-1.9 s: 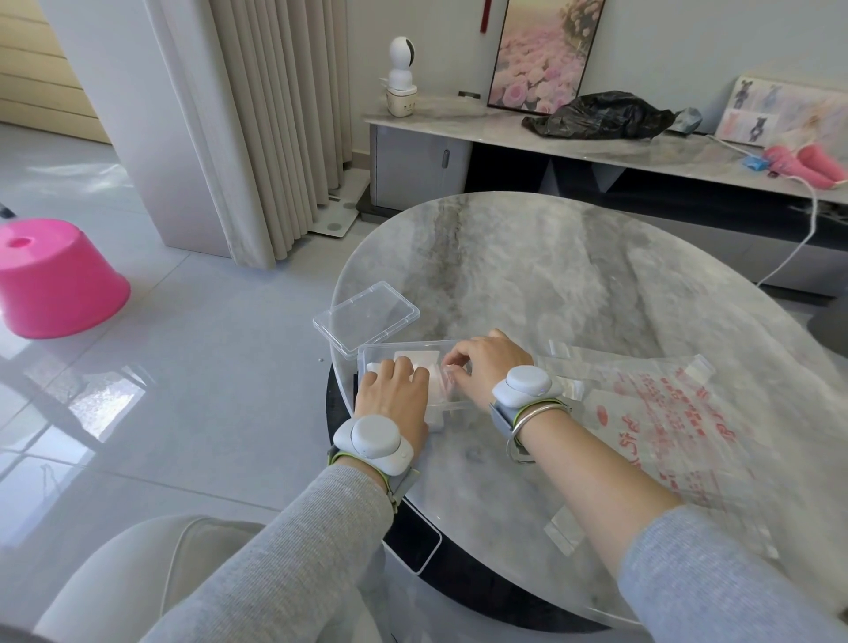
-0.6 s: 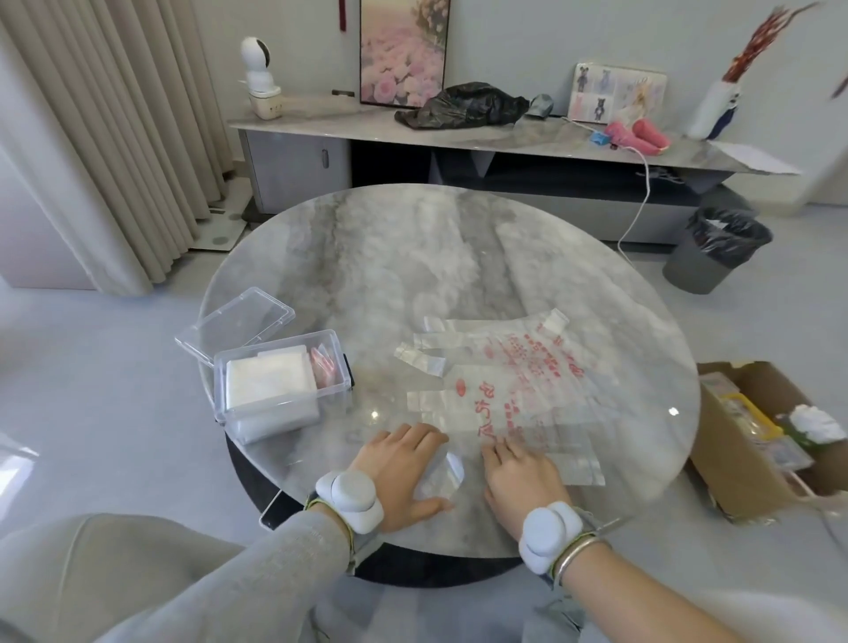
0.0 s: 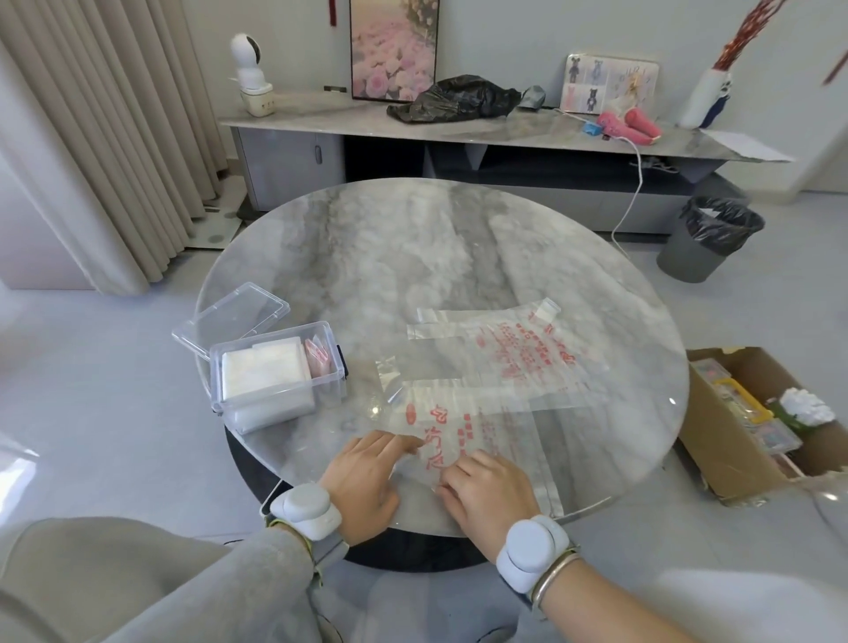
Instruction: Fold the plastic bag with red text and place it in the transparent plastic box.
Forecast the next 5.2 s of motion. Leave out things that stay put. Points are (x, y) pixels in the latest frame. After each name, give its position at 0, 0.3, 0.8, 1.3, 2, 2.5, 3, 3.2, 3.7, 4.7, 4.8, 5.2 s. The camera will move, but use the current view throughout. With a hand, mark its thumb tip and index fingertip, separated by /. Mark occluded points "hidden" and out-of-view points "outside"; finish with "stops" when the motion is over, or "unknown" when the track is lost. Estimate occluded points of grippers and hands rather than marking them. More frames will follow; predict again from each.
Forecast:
clear plastic bag with red text: (466, 435) (460, 436) (451, 438) (452, 432) (459, 430) (454, 426) (462, 429) (463, 430) (457, 425) (447, 422) (443, 426) (450, 439)
left hand: (388, 479)/(422, 440) (376, 461)/(407, 460) (350, 443)/(368, 435) (361, 428)/(359, 396) (420, 497)/(432, 442) (420, 497)/(432, 442) (422, 496)/(434, 443) (422, 495)/(435, 445) (432, 476)/(440, 444) (425, 468)/(434, 452) (418, 463)/(428, 453) (414, 461)/(441, 439)
right hand: (441, 489)/(452, 503) (436, 509)/(445, 497) (493, 452)/(503, 457) (517, 444)/(516, 437) (515, 440)/(517, 441) (507, 415)/(510, 413) (505, 448)/(507, 475) (529, 458)/(541, 481) (470, 414)/(476, 377) (468, 428)/(466, 408) (464, 445)/(458, 420) (466, 463)/(458, 452)

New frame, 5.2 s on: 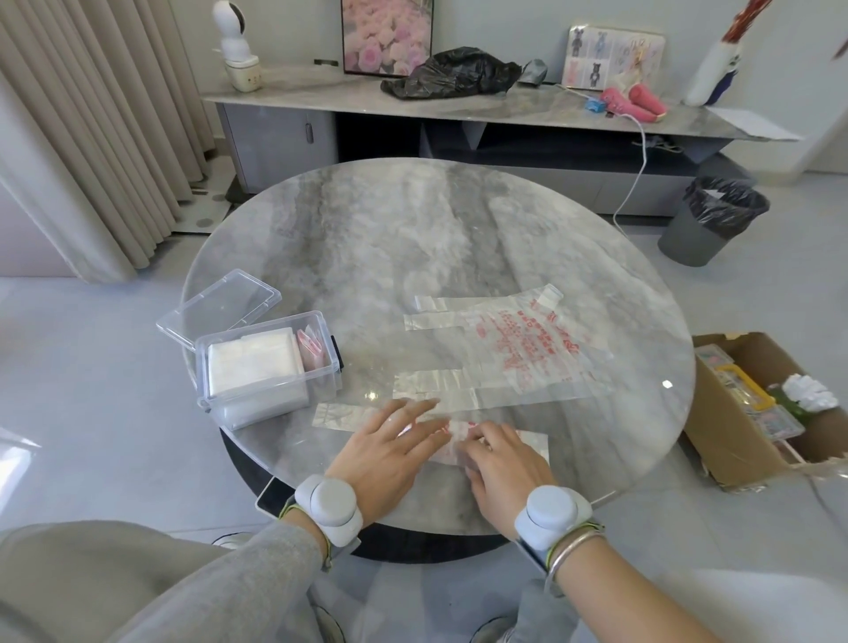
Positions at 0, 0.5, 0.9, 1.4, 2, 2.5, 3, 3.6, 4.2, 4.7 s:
clear plastic bag with red text: (453, 440) (432, 435) (436, 437) (444, 453) (446, 458) (438, 449) (403, 397) (408, 394) (404, 404) (406, 396)
left hand: (413, 456)/(442, 433) (344, 439)/(339, 429) (372, 460)/(393, 433) (364, 464)/(391, 454) (406, 440)/(399, 433) (382, 454)/(376, 452) (387, 436)/(385, 438) (398, 446)/(390, 433) (366, 443)/(371, 432) (406, 454)/(376, 428)
right hand: (468, 458)/(459, 446) (471, 464)/(456, 442) (490, 431)/(477, 418) (482, 466)/(496, 448) (480, 455)/(489, 444) (507, 401)/(512, 394) (448, 463)/(434, 410) (441, 463)/(416, 448) (406, 433)/(409, 426) (410, 418)/(423, 403)

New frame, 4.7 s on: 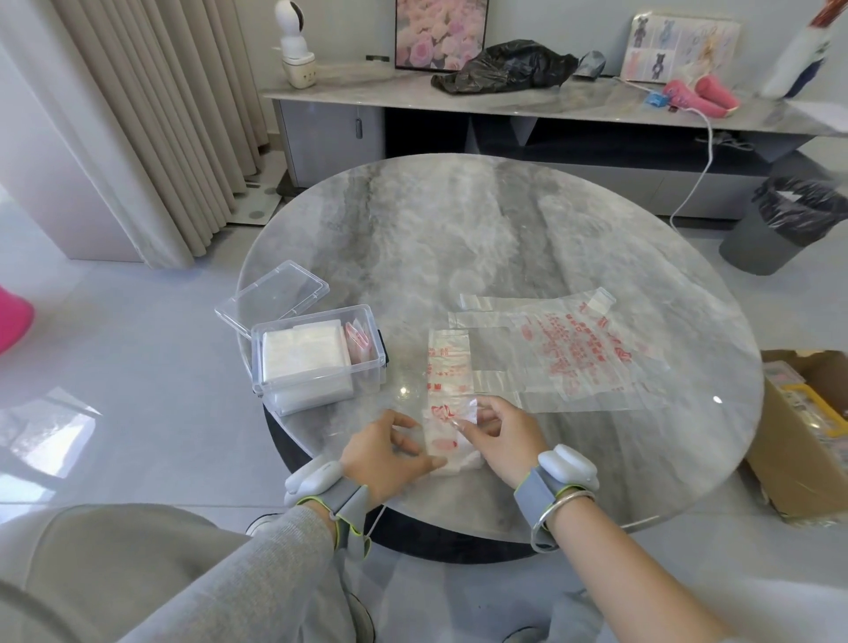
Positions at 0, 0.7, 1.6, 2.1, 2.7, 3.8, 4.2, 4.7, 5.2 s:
clear plastic bag with red text: (449, 395) (457, 395) (458, 387) (460, 390) (458, 389) (460, 406) (460, 434) (449, 436) (451, 435)
left hand: (447, 454)/(418, 425) (437, 442)/(425, 407) (442, 443)/(444, 429) (444, 440)/(446, 387) (444, 442)/(444, 399) (437, 454)/(443, 439) (437, 454)/(438, 446) (432, 433)/(430, 430) (437, 427)/(425, 425)
right hand: (453, 418)/(465, 403) (474, 443)/(467, 401) (472, 457)/(463, 440) (472, 462)/(470, 451) (476, 458)/(463, 440) (480, 456)/(458, 444) (481, 436)/(486, 417) (466, 443)/(472, 427) (457, 434)/(469, 425)

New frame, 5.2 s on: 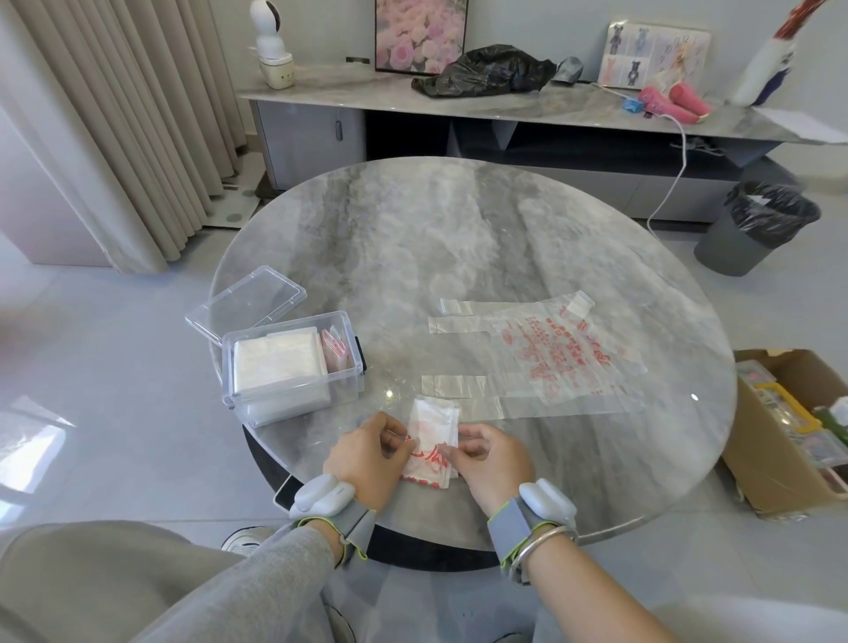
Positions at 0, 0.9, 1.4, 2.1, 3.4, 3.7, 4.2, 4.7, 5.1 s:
left hand: (416, 435)/(404, 433) (404, 429)/(400, 412) (407, 457)/(425, 424) (411, 457)/(426, 418) (406, 461)/(426, 425) (393, 471)/(426, 426) (394, 466)/(421, 412) (425, 445)/(413, 443) (415, 457)/(413, 444)
right hand: (437, 443)/(449, 433) (427, 436)/(439, 439) (426, 436)/(438, 440) (448, 441)/(454, 444) (426, 457)/(456, 461) (446, 464)/(451, 438) (443, 471)/(436, 470) (450, 447)/(449, 438) (454, 445)/(456, 434)

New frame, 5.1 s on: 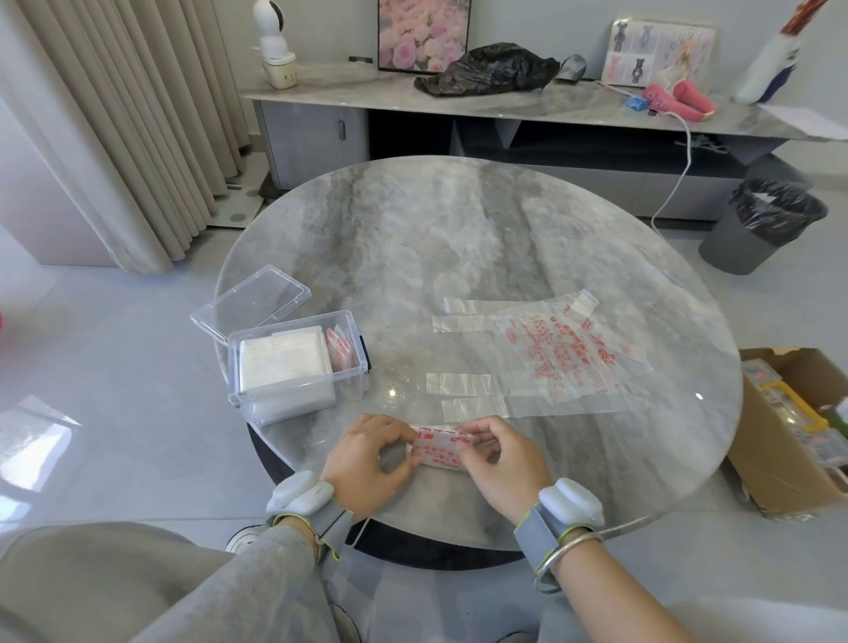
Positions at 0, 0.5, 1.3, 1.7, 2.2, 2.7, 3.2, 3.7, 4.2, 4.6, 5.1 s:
clear plastic bag with red text: (439, 447) (434, 478) (429, 475) (428, 461) (425, 453) (421, 451) (416, 450) (403, 466) (406, 449) (405, 379) (331, 379)
transparent plastic box: (297, 366) (297, 366) (297, 366) (297, 366) (297, 366) (297, 366) (297, 366) (297, 366) (301, 358) (323, 375) (334, 384)
left hand: (419, 455)/(418, 443) (412, 488)/(408, 457) (411, 492)/(413, 464) (417, 465)/(411, 456) (421, 458)/(414, 447) (405, 441)/(399, 450) (416, 446)/(395, 433) (398, 455)/(393, 436) (349, 387)/(325, 377) (364, 417)/(361, 399) (374, 419)/(363, 399)
right hand: (459, 443)/(460, 433) (487, 450)/(474, 461) (476, 454)/(465, 458) (457, 480)/(438, 456) (442, 440)/(449, 446) (440, 439)/(453, 443) (435, 434)/(454, 439) (439, 437)/(426, 431) (444, 424)/(444, 422) (448, 371)/(451, 356) (391, 356)/(381, 315)

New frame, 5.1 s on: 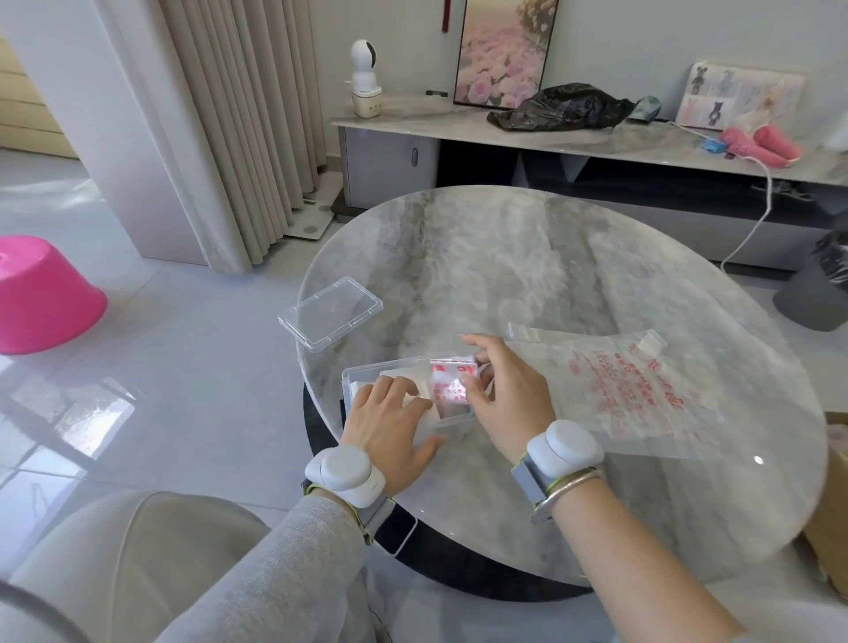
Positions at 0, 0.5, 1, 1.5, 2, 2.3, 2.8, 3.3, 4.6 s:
clear plastic bag with red text: (453, 384) (430, 392) (418, 379) (434, 379) (439, 346) stops
transparent plastic box: (408, 392) (401, 390) (395, 386) (406, 385) (401, 372) (386, 352) (382, 364) stops
clear plastic bag with red text: (625, 384) (625, 384) (625, 384) (625, 384) (624, 385) (606, 392) (589, 398) (566, 413) (524, 448)
clear plastic bag with red text: hidden hidden hidden (546, 355) (546, 372) (527, 385) (513, 396) (525, 368) (569, 376)
left hand: (446, 430)/(431, 411) (434, 423)/(425, 394) (426, 419)/(428, 387) (424, 436)/(429, 411) (397, 433)/(412, 411) (381, 402)/(395, 378) (497, 510)/(503, 463) (480, 478)/(476, 446) (438, 485)/(466, 466)
right hand: (466, 373)/(462, 333) (454, 357)/(436, 339) (429, 367)/(431, 352) (497, 412)/(450, 387) (523, 437)/(532, 402) (495, 490)/(504, 467) (566, 454)/(585, 426) (558, 488)/(548, 458) (550, 426)/(574, 406)

